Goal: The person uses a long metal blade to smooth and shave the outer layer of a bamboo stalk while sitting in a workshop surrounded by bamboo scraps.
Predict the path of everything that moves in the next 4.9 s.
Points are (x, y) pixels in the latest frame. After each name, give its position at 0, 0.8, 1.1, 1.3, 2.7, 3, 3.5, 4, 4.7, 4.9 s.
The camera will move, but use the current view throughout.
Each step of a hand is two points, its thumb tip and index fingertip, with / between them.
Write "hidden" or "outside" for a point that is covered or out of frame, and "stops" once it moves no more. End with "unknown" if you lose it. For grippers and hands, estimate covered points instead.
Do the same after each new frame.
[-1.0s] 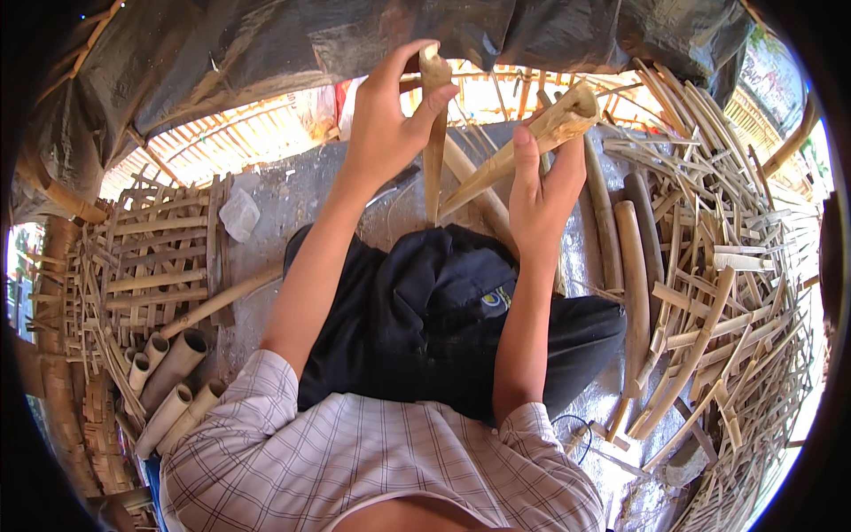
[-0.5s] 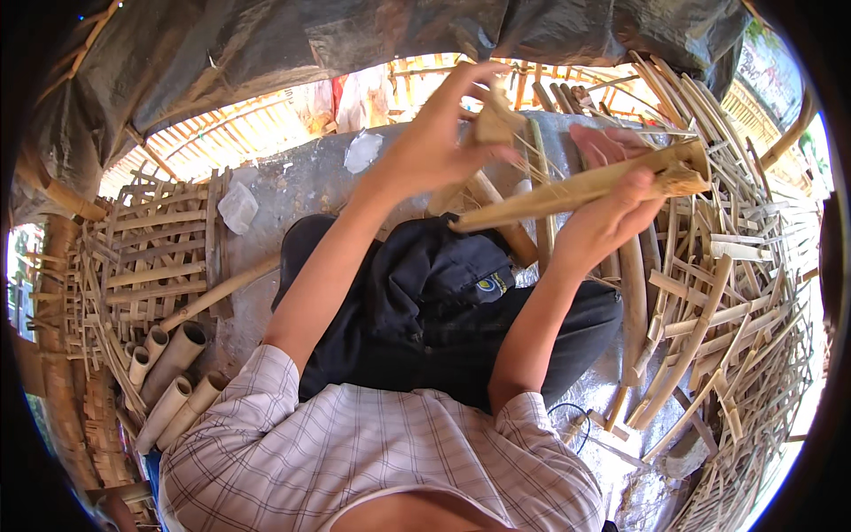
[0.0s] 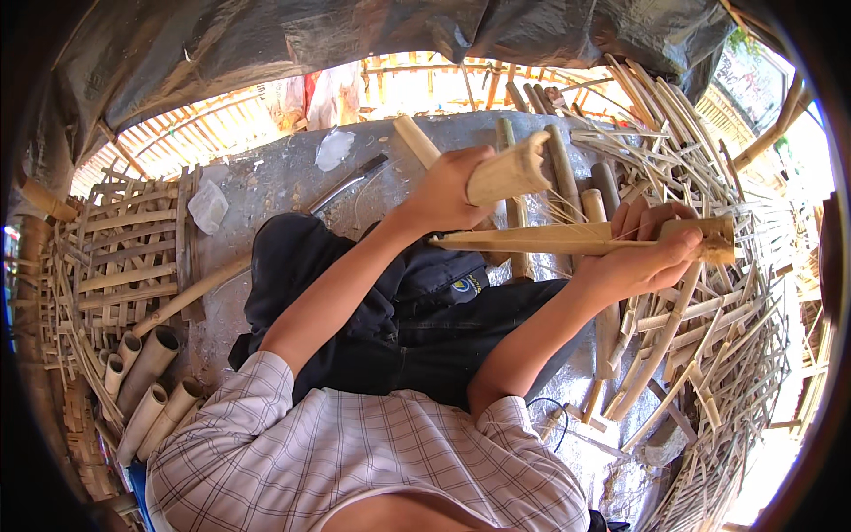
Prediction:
split bamboo half: (495, 178) (338, 66) (315, 96) (321, 121) (238, 144) (245, 190) (267, 175) (384, 156) (448, 158) (470, 143)
split bamboo half: (578, 239) (534, 199) (495, 200) (496, 195) (489, 203) (502, 197) stops
long metal blade: (348, 184) (348, 184) (348, 184) (348, 184) (348, 184) (348, 184) (374, 191) (464, 161) (513, 114) (498, 105)
left hand: (501, 204)/(496, 170) (334, 87)/(332, 68) (286, 64)/(285, 60) (267, 94)/(275, 87) (228, 131)/(219, 130) (195, 206)/(191, 208) (221, 204)/(223, 196) (302, 171)/(311, 161) (427, 145)/(422, 124) (481, 124)/(480, 111)
right hand: (704, 234)/(674, 207) (634, 248)/(615, 223) (586, 209)/(583, 205) (582, 210)/(583, 214) (423, 219)/(423, 218) (356, 224)/(356, 202) (367, 203)/(371, 195) (445, 161)/(456, 142) (471, 136)/(472, 143) (449, 141)/(458, 125)

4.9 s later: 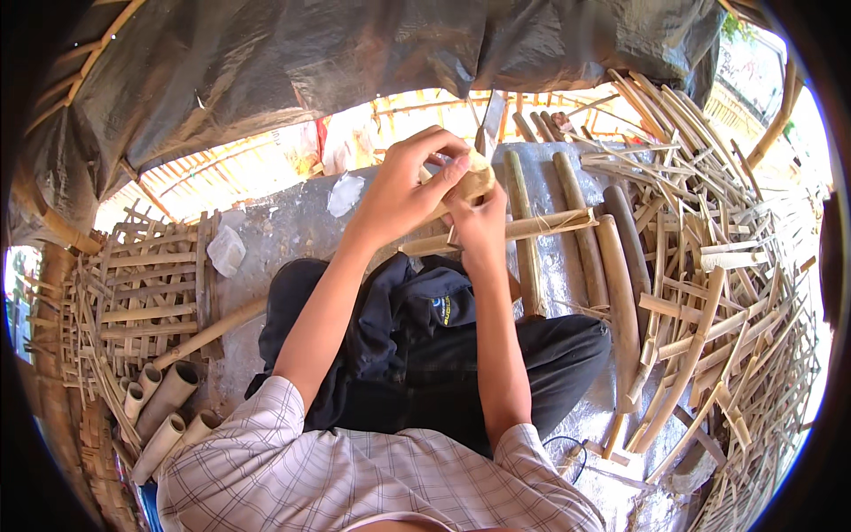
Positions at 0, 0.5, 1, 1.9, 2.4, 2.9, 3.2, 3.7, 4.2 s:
split bamboo half: (459, 185) (430, 177) (422, 183) (403, 188) (365, 184) (348, 183) (347, 183) (351, 154) (365, 157)
long metal blade: (485, 141) (484, 141) (472, 131) (460, 128) (447, 129) (380, 153) (377, 156) (393, 154) (416, 159)
left hand: (464, 165)/(464, 151) (430, 148)/(422, 163) (413, 147)/(405, 165) (399, 158)/(391, 167) (379, 127)/(367, 140) (353, 120)/(337, 124) (353, 125)/(333, 139) (367, 132)/(345, 152) (385, 134)/(364, 153)
right hand: (439, 185)/(448, 166) (421, 183)/(436, 195) (414, 184)/(422, 171) (406, 193)/(412, 172) (414, 190)/(437, 147) (399, 228)/(418, 167) (396, 234)/(410, 177) (409, 220)/(424, 199) (444, 234)/(456, 197)

